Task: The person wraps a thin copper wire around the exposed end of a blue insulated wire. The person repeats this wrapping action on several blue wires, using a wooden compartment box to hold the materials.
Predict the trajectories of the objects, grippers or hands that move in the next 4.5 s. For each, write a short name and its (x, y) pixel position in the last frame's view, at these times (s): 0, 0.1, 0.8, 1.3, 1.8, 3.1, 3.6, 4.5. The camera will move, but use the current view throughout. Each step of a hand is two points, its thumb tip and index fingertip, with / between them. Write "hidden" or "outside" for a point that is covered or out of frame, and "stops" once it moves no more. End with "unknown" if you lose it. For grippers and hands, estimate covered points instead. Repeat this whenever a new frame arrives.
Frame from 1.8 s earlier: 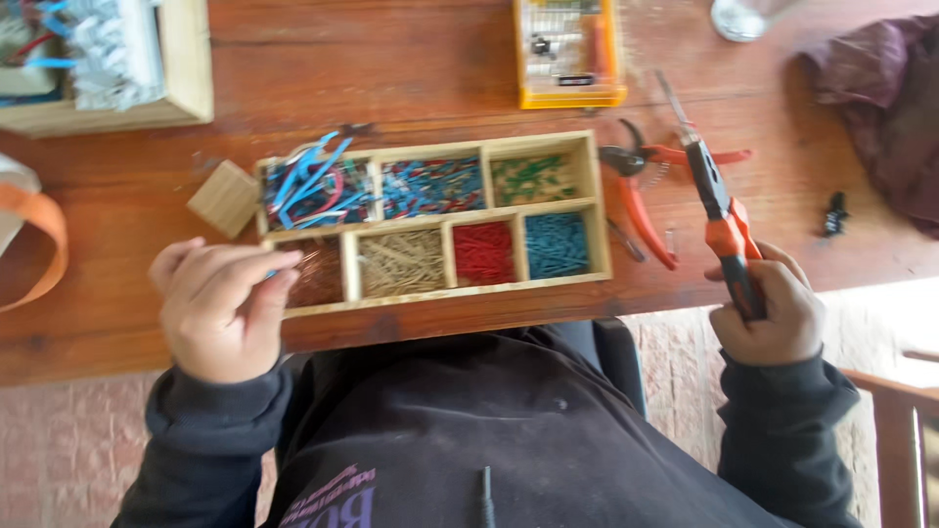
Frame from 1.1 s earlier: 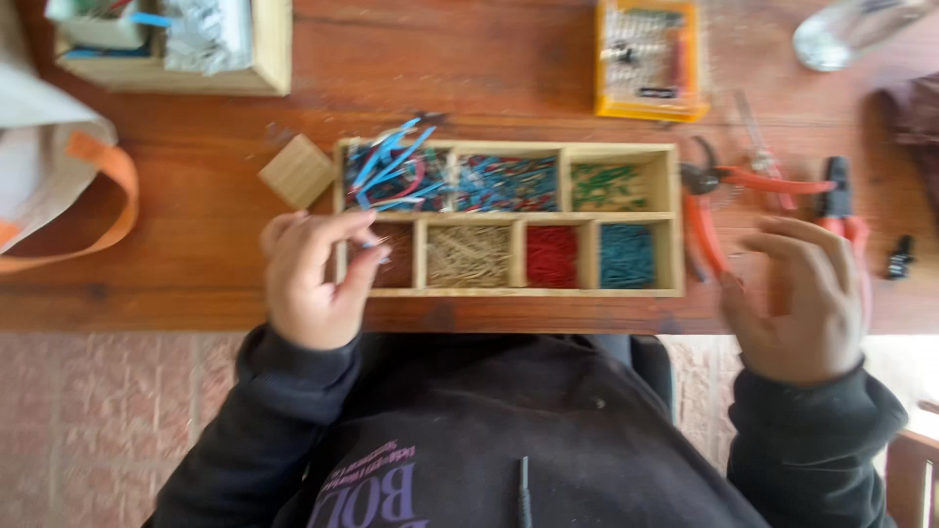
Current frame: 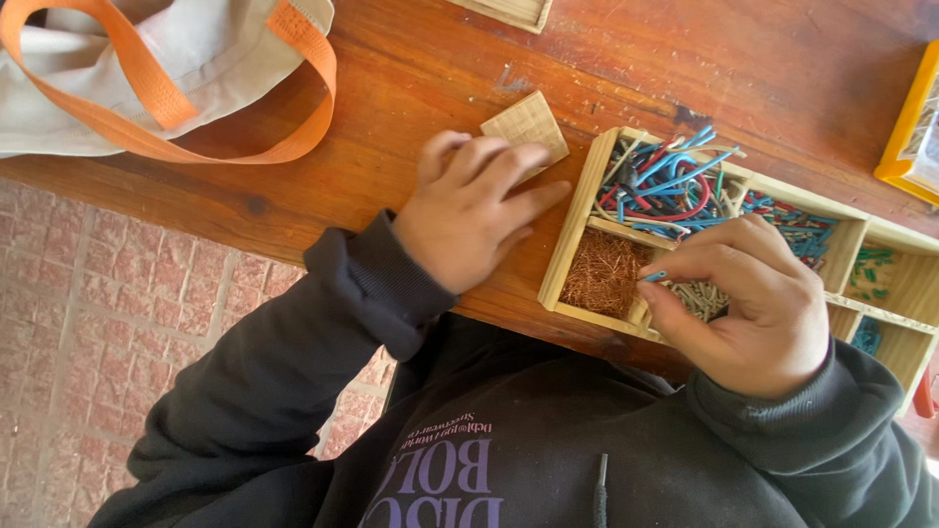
left hand: (526, 221)/(560, 186) (520, 206)/(564, 182) (504, 302)/(513, 287) (496, 301)/(494, 313) (493, 330)/(468, 265) (484, 293)/(489, 307) (490, 312)/(477, 324) (575, 277)/(556, 287)

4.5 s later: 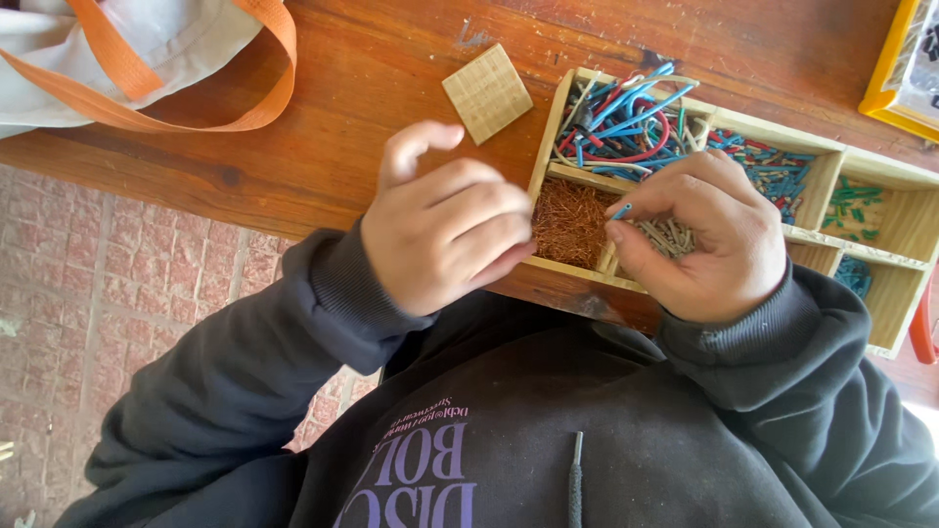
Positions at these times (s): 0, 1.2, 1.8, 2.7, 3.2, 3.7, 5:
short blue insulated wire: (622, 213) (619, 216) (625, 217) (597, 239) (617, 222) (599, 231) (598, 218)
left hand: (534, 220)/(517, 233) (571, 213)/(567, 235) (564, 225)/(583, 225) (583, 239)/(591, 234) (573, 227)/(584, 228) (574, 218)/(573, 219) (463, 320)/(461, 311)
right hand: (613, 213)/(634, 223) (613, 215)/(630, 217) (621, 212)/(629, 213) (611, 241)/(615, 236) (609, 230)/(603, 176) (574, 230)/(583, 214) (611, 197)/(590, 184)

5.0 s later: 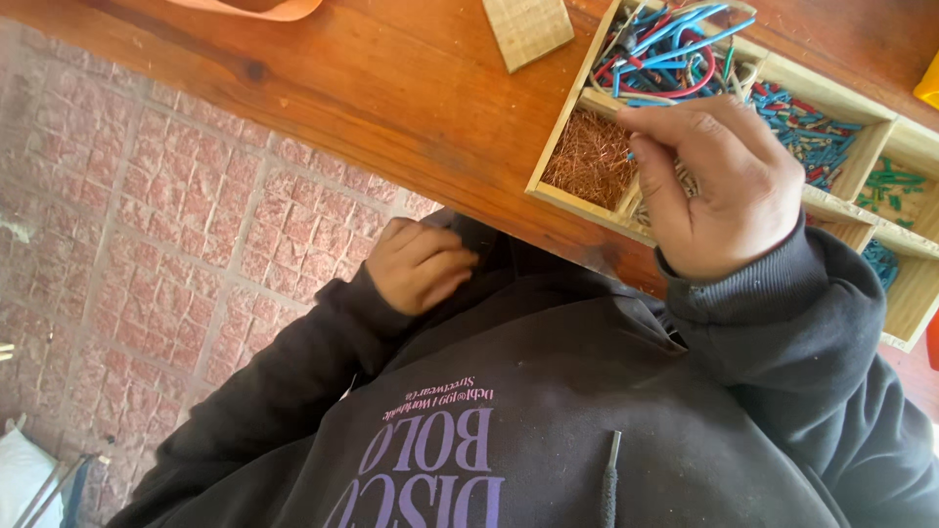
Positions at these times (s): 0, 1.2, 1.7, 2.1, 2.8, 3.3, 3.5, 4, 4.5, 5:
short blue insulated wire: (631, 154) (664, 145) (643, 139) (633, 158) (582, 120) (563, 144) (574, 149) (587, 147) (598, 163) (593, 155)
metal tweezers: hidden (930, 326) (930, 326) (930, 326) (903, 280) (826, 336) (752, 282) (663, 164) (643, 172) (629, 176)
left hand: (471, 265)/(471, 255) (596, 164)/(571, 160) (625, 167)/(615, 145) (642, 170)/(635, 163) (582, 129)/(593, 133) (578, 155)/(589, 149) (592, 156)/(598, 154) (603, 145)/(602, 145) (617, 157)/(608, 157) (609, 154)/(602, 154)
right hand: (648, 131)/(628, 115) (681, 138)/(689, 94) (641, 138)/(657, 92) (668, 240)/(697, 190) (877, 261)/(901, 268) (827, 305)/(849, 299) (727, 263)/(732, 247) (674, 173)/(679, 163) (650, 168)/(667, 195) (640, 178)/(656, 200)

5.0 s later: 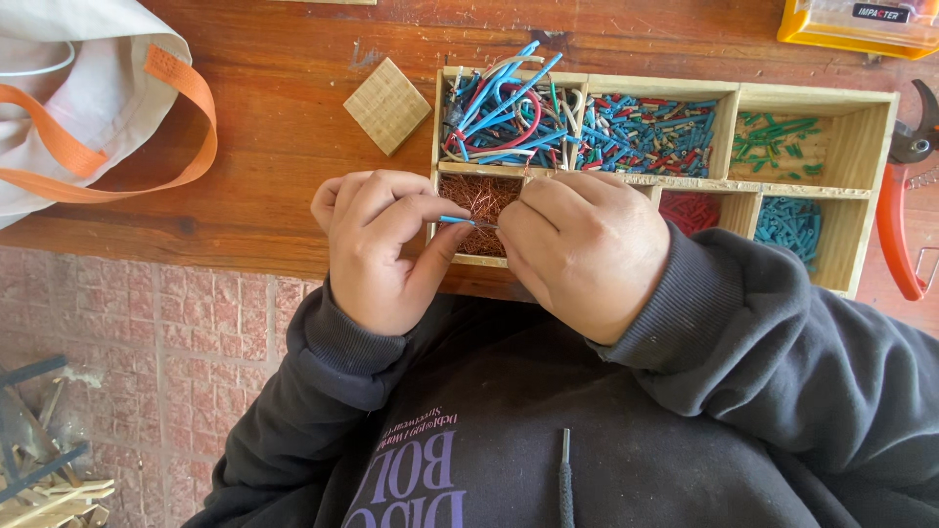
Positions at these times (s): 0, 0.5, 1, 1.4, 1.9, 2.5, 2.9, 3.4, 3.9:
short blue insulated wire: (456, 220) (449, 217) (460, 207) (452, 203) (461, 208) (454, 200) (440, 195) (448, 195) (464, 203)
metal tweezers: (496, 227) (502, 230) (510, 229) (510, 234) (515, 225) (502, 228) (504, 230) (517, 225) (513, 222)
left hand: (470, 215)/(465, 216) (467, 215)/(460, 216) (463, 204)/(454, 210) (452, 198)/(447, 204) (469, 203)/(456, 208) (454, 196)/(453, 203) (433, 183)/(432, 192) (443, 189)/(441, 197) (473, 194)/(457, 205)
right hand: (506, 226)/(528, 240) (509, 232)/(530, 243) (517, 228)/(546, 243) (520, 234)/(543, 245) (516, 229)/(524, 225) (506, 229)/(525, 237) (516, 234)/(527, 238) (525, 236)/(520, 221) (509, 227)/(515, 219)

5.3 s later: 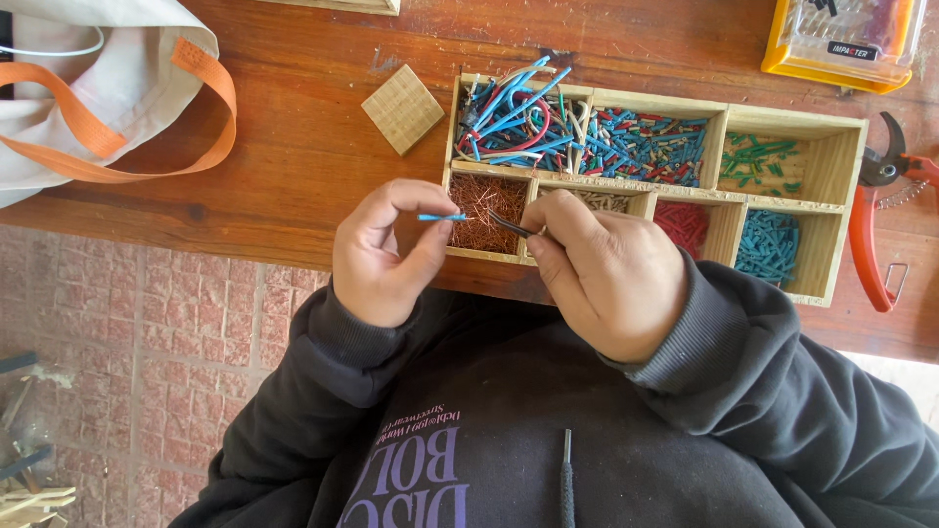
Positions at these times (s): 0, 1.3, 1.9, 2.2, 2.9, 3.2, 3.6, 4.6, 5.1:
short blue insulated wire: (440, 217) (451, 233) (458, 236) (464, 230) (467, 232) (456, 230) (436, 229) (463, 219) (460, 220)
metal tweezers: (519, 230) (498, 254) (506, 235) (510, 225) (507, 226) (513, 217) (518, 217) (508, 226) (508, 223)
left hand: (446, 219)/(449, 212) (459, 232)/(449, 236) (463, 233)/(454, 240) (471, 228)/(460, 229) (473, 234)/(455, 238) (457, 233)/(442, 237) (443, 227)/(427, 228) (463, 218)/(450, 220) (464, 219)/(451, 222)
right hand: (537, 243)/(535, 232) (511, 265)/(507, 268) (521, 249)/(518, 238) (525, 239)/(526, 232) (515, 240)/(529, 242) (519, 233)/(532, 234) (525, 228)/(539, 229) (525, 222)/(504, 230) (524, 229)/(511, 221)

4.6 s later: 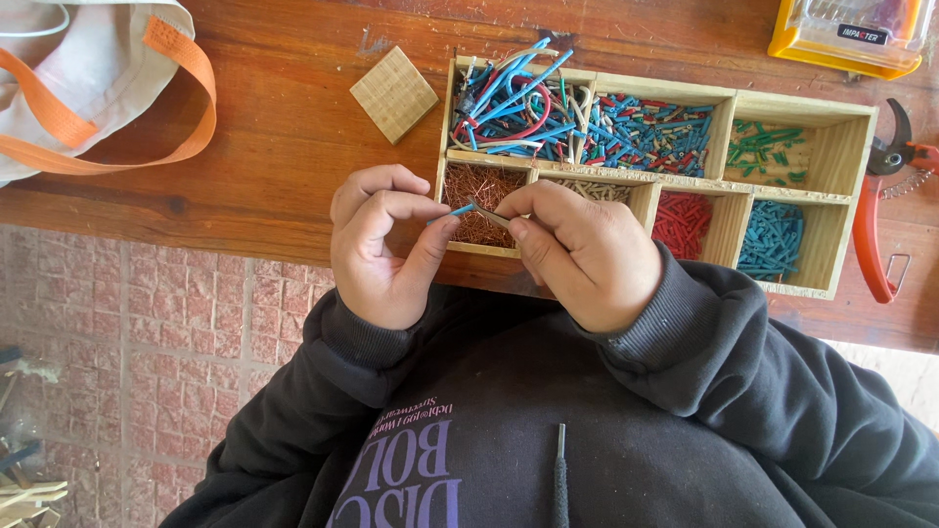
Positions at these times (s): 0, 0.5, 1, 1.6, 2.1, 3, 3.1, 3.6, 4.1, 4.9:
short blue insulated wire: (456, 213) (453, 214) (452, 213) (455, 213) (466, 213) (473, 215) (473, 215) (478, 210) (468, 213) (452, 231)
metal tweezers: (503, 220) (503, 216) (503, 214) (500, 215) (502, 217) (509, 214) (509, 216) (498, 208) (504, 194) (512, 209)
left hand: (456, 211)/(443, 214) (457, 213)/(444, 215) (460, 213)/(444, 213) (462, 215)/(446, 214) (477, 219)/(460, 213) (477, 215)/(465, 215) (479, 216)/(466, 215) (480, 217)/(467, 219) (470, 221)/(455, 225) (446, 222)/(448, 219)
right hand: (521, 215)/(499, 224) (520, 223)/(506, 214) (518, 224)/(504, 210) (512, 220)/(498, 211) (520, 219)/(502, 212) (525, 223)/(508, 208) (523, 224)/(506, 209) (518, 225)/(511, 218) (527, 221)/(523, 213) (521, 221)/(529, 218)

